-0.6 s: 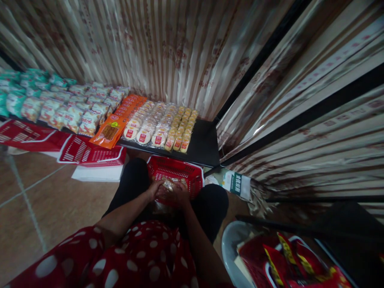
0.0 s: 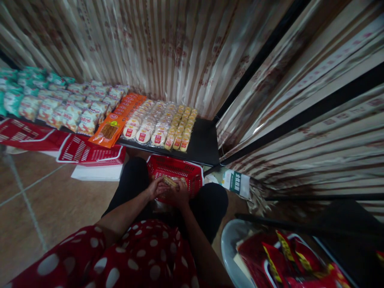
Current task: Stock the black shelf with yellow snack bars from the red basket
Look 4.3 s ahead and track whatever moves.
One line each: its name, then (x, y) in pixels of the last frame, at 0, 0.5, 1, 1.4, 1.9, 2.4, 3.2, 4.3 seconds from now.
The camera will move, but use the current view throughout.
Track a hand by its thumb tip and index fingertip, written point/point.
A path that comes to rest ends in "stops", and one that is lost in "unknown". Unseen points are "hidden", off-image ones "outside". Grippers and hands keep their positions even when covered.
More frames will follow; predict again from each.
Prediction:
yellow wrapped snack bar: (170, 182) (168, 183) (166, 182) (167, 183) (168, 185) (171, 185) (177, 181) (193, 165)
left hand: (163, 177)/(167, 183) (163, 177)/(166, 182) (161, 178)/(166, 177) (164, 179)/(166, 177) (165, 179)/(166, 179) (166, 185)/(167, 182) (177, 185)/(175, 182) (189, 166)/(192, 165)
right hand: (173, 187)/(172, 183) (172, 187)/(171, 186) (172, 189)/(169, 187) (171, 190)/(169, 189) (174, 188)/(173, 188) (176, 186)/(181, 180) (177, 185)/(179, 181) (194, 167)/(196, 164)

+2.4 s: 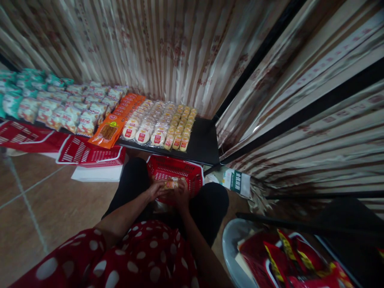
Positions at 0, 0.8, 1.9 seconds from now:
yellow wrapped snack bar: (171, 185) (177, 181) (193, 164)
left hand: (166, 185)/(167, 182) (178, 185)/(175, 182) (189, 165)/(192, 165)
right hand: (176, 186)/(181, 180) (178, 185)/(179, 181) (194, 167)/(196, 164)

